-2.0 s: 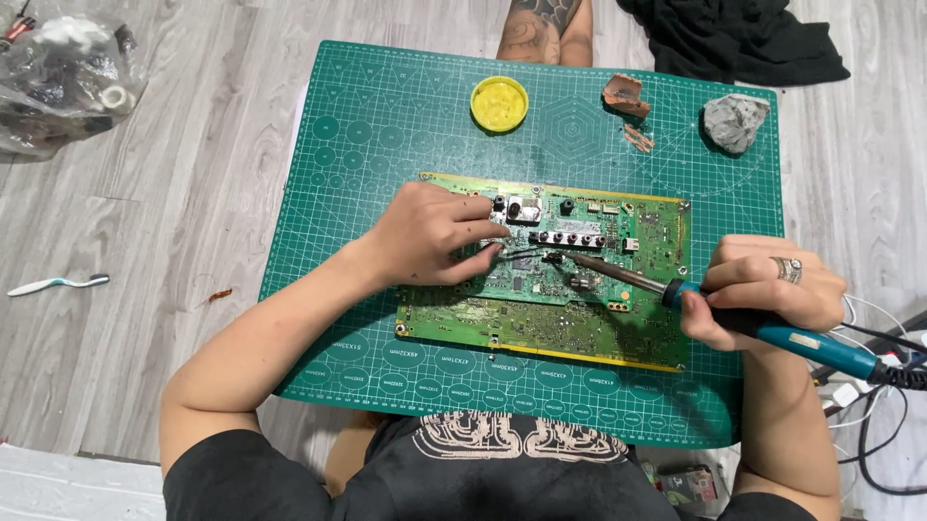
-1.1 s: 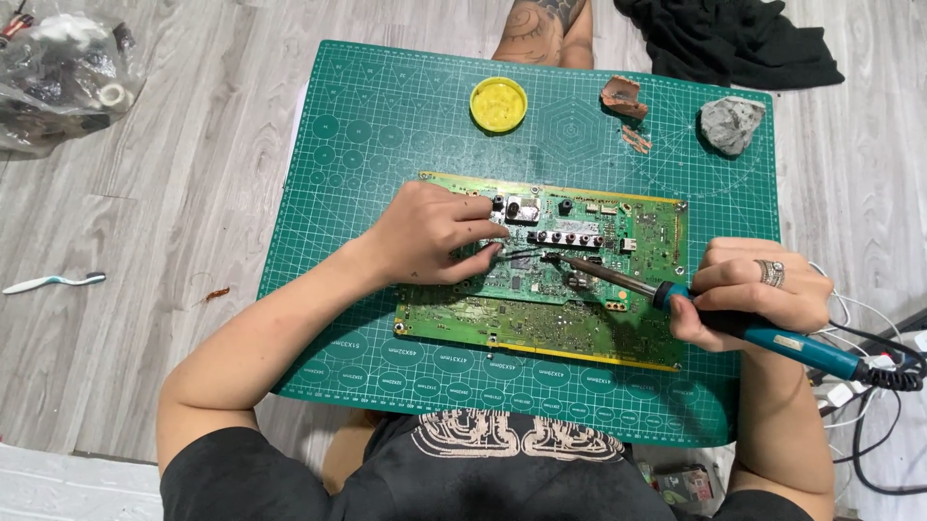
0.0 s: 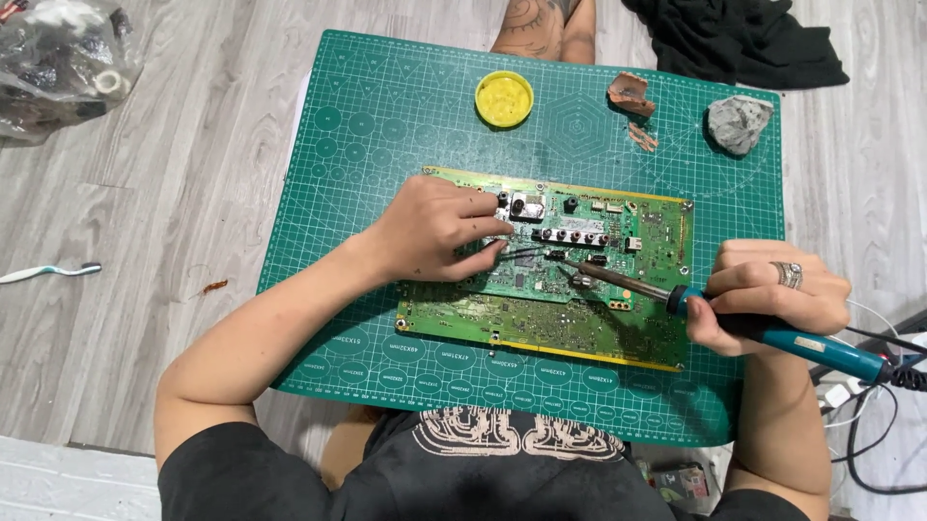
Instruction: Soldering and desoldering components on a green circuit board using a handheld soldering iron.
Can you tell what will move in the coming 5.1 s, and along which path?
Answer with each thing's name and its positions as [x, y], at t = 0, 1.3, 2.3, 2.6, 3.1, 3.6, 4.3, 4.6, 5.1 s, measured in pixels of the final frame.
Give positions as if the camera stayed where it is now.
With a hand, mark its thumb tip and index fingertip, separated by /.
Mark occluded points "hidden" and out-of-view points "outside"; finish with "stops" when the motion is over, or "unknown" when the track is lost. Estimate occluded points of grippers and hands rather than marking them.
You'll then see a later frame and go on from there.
teal soldering iron: [724, 316] [718, 319] [719, 322] [721, 316] [730, 306] [732, 302] [726, 246] [736, 245] [735, 246]
metal tweezers: [516, 250] [519, 257] [519, 245] [518, 244] [524, 239] [522, 214] [493, 203] [499, 201] [501, 201]
left hand: [497, 237]/[501, 233] [500, 240]/[503, 234] [502, 244]/[505, 229] [498, 239]/[506, 229] [503, 238]/[508, 230] [506, 216]/[507, 209] [497, 197]/[496, 198] [493, 198]/[487, 201] [491, 201]/[486, 200]
right hand: [688, 290]/[721, 315] [687, 292]/[719, 317] [690, 291]/[723, 322] [688, 290]/[722, 314] [702, 277]/[735, 301] [703, 260]/[717, 295] [698, 217]/[705, 243] [709, 214]/[718, 241] [701, 209]/[706, 235]

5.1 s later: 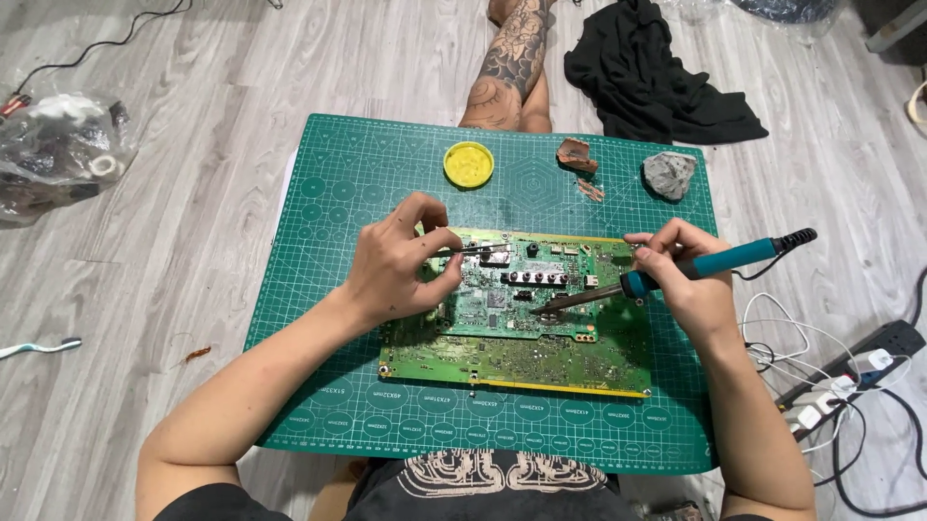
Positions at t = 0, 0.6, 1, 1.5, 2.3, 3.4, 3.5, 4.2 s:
teal soldering iron: [669, 274] [675, 270] [698, 205] [681, 186] [653, 190] stops
metal tweezers: [466, 250] [464, 250] [482, 269] [489, 284] [483, 292] stops
left hand: [458, 250]/[453, 251] [456, 250]/[449, 252] [462, 265]/[462, 263] [474, 279]/[469, 277] [474, 287]/[467, 285] [465, 295]/[467, 285] stops
right hand: [638, 245]/[646, 267] [646, 243]/[654, 269] [700, 193]/[706, 193] [708, 186]/[684, 190] [678, 193]/[661, 199] [648, 303]/[649, 297] [634, 380]/[628, 380] [593, 510]/outside

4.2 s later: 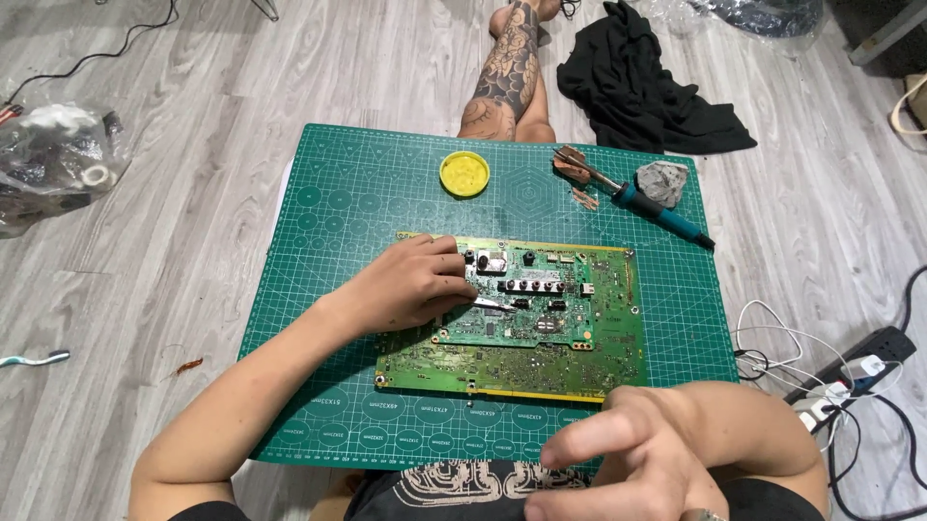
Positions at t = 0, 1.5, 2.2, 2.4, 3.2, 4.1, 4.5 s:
right hand: [595, 510]/outside [475, 456]/[477, 472] [510, 452]/[499, 474] [512, 453]/[506, 481] outside/[680, 507] outside/[653, 514] outside

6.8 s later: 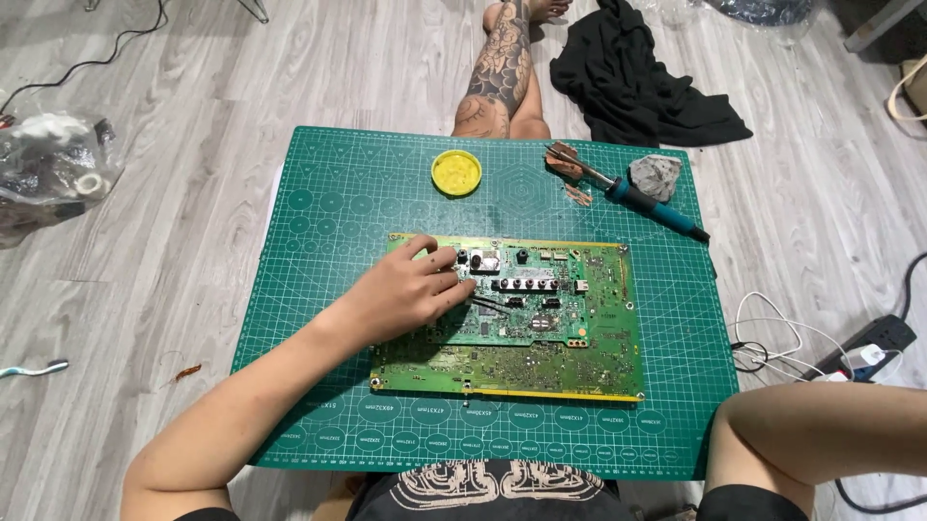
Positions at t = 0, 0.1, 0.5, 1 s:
left hand: [465, 281]/[467, 283] [466, 280]/[468, 282] [471, 284]/[466, 283] [410, 267]/[431, 239]

